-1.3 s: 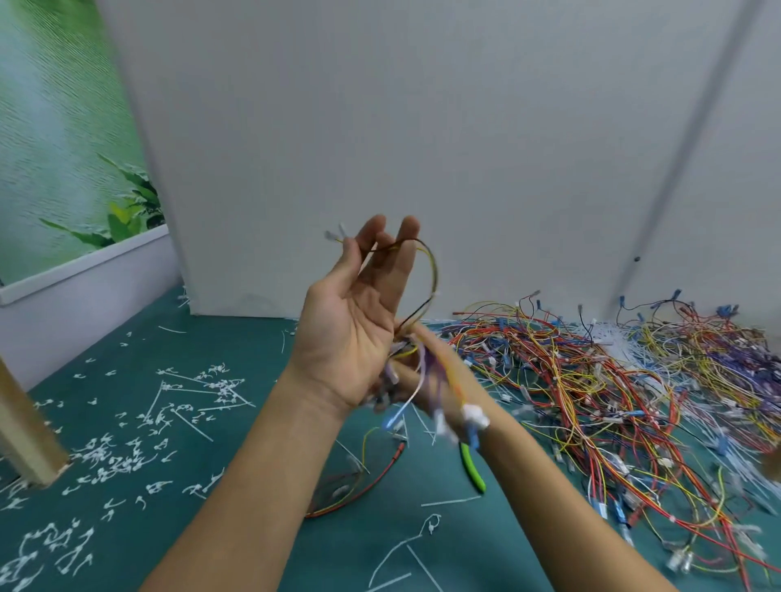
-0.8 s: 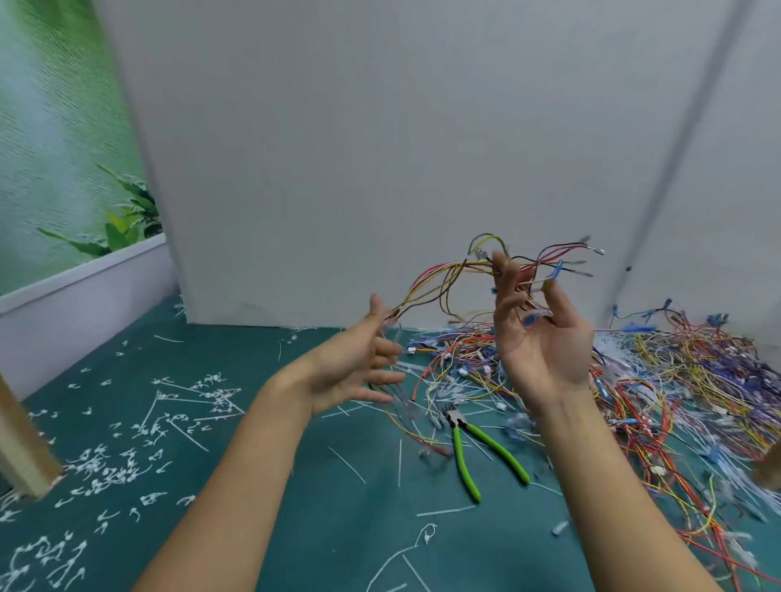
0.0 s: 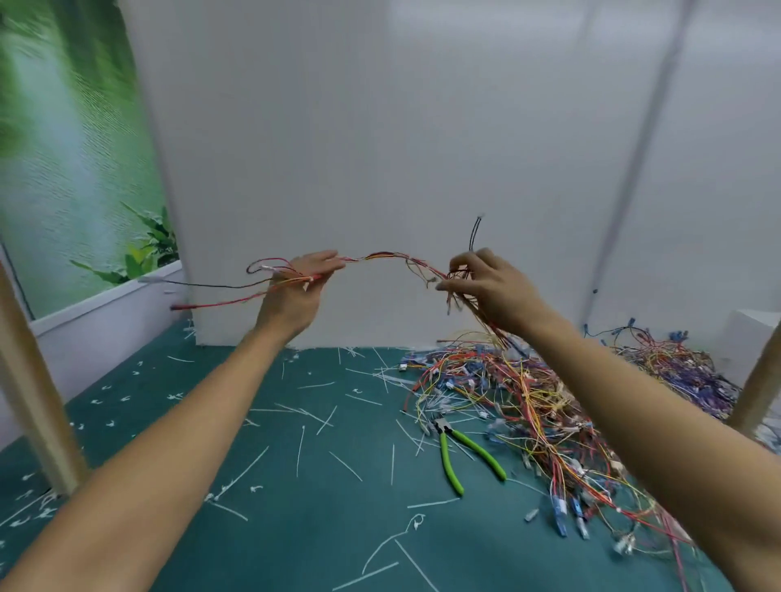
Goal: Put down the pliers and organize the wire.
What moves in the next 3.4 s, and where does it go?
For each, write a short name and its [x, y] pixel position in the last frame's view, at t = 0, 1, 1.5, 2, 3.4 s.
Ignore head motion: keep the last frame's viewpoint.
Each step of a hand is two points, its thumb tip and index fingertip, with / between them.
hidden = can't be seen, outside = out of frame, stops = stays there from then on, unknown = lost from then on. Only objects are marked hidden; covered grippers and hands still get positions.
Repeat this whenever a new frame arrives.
multicolored wire harness: [403, 259] [417, 275] [402, 238] [406, 240] [465, 259]
left hand: [327, 272]/[342, 262] [340, 223]/[364, 242] [272, 236]/[281, 246] [300, 284]/[272, 276] [558, 433]/[536, 492]
right hand: [468, 291]/[442, 285] [485, 242]/[460, 252] [503, 243]/[497, 239] [520, 173]/[493, 192] [458, 276]/[450, 261]

